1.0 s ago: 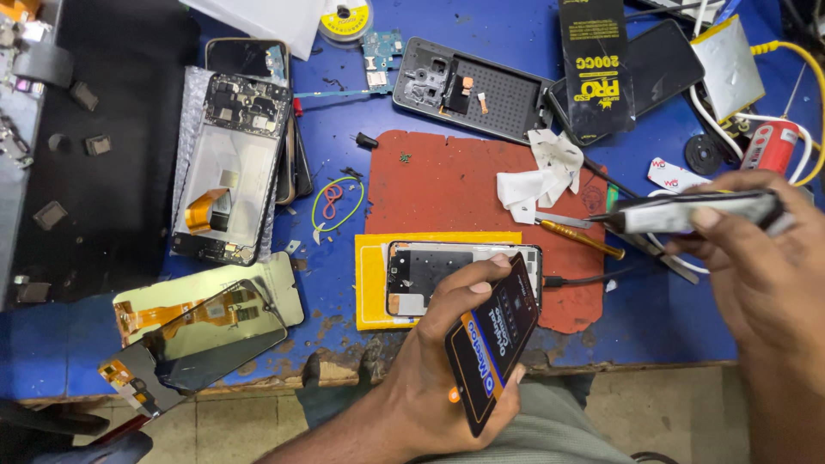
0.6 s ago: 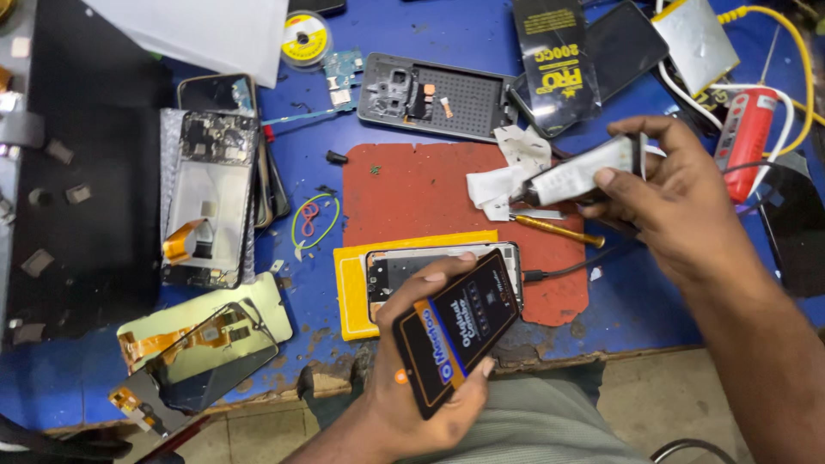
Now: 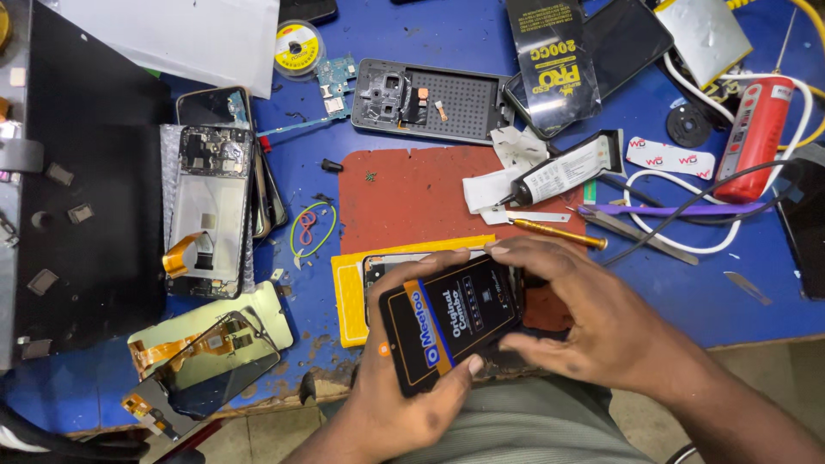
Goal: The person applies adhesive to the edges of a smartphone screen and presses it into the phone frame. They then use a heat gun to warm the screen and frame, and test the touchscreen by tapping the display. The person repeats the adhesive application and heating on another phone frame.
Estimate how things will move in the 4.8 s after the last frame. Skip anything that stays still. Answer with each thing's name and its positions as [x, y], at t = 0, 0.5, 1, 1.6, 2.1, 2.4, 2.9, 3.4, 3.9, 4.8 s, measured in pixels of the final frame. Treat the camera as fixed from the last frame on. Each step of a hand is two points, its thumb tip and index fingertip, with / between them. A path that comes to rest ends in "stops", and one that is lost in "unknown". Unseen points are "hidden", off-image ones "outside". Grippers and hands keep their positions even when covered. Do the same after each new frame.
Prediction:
replacement screen with Original Combo film: [451, 320] [453, 303] [444, 291] [445, 289] [440, 287] [444, 288] [451, 292] [447, 126] [446, 170] [447, 172]
smartphone frame with silver rim: [419, 264] hidden hidden hidden hidden hidden [445, 282] [442, 124] [439, 169] [442, 171]
left hand: [472, 362]/[432, 266] [442, 361]/[390, 249] [393, 339]/[379, 243] [395, 336]/[389, 238] [395, 308]/[353, 226] [397, 311]/[365, 233] [397, 308]/[372, 228] [397, 87]/[399, 47] [401, 140]/[408, 112] [412, 145]/[419, 111]
right hand: [510, 344]/[505, 249] [505, 337]/[516, 244] [500, 334]/[514, 245] [507, 334]/[486, 279] [508, 314]/[491, 278] [511, 308]/[504, 254] [494, 292]/[490, 266] [493, 151]/[486, 140] [491, 193]/[480, 179] [489, 189]/[484, 176]

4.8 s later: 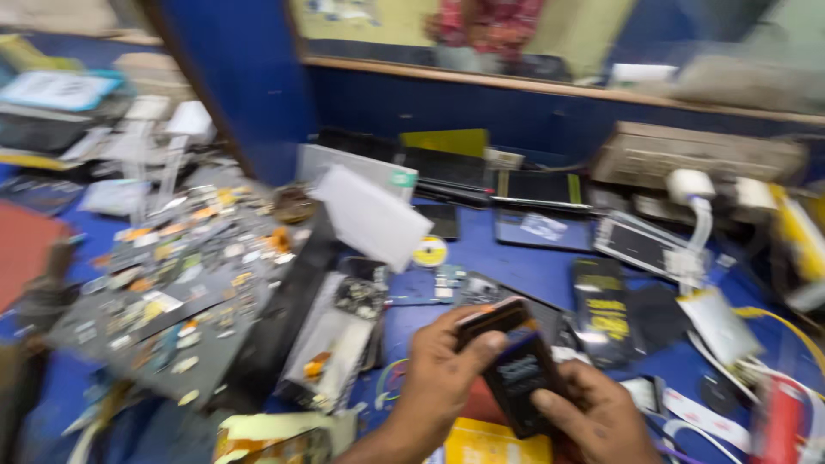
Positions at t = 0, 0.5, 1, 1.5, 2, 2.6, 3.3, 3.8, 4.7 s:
replacement screen with Original Combo film: [514, 369] [511, 370] [509, 379] [509, 383] [515, 379] [515, 384] [522, 383] [514, 386] [521, 390]
smartphone frame with silver rim: [514, 366] [513, 367] [510, 377] [510, 380] [516, 376] [515, 381] [519, 383] stops
left hand: [505, 339]/[511, 317] [501, 340]/[502, 316] [504, 355]/[493, 322] [510, 357]/[498, 325] [513, 353]/[504, 326] [515, 354]/[506, 322] [501, 344]/[507, 310] [501, 355]/[504, 331] [489, 362]/[486, 343]
right hand: [542, 396]/[538, 382] [540, 403]/[535, 388] [539, 417]/[539, 384] [544, 422]/[545, 365] [548, 414]/[554, 356] [548, 414]/[534, 380] [549, 407]/[534, 380] [545, 423]/[550, 387] [542, 416]/[546, 385]

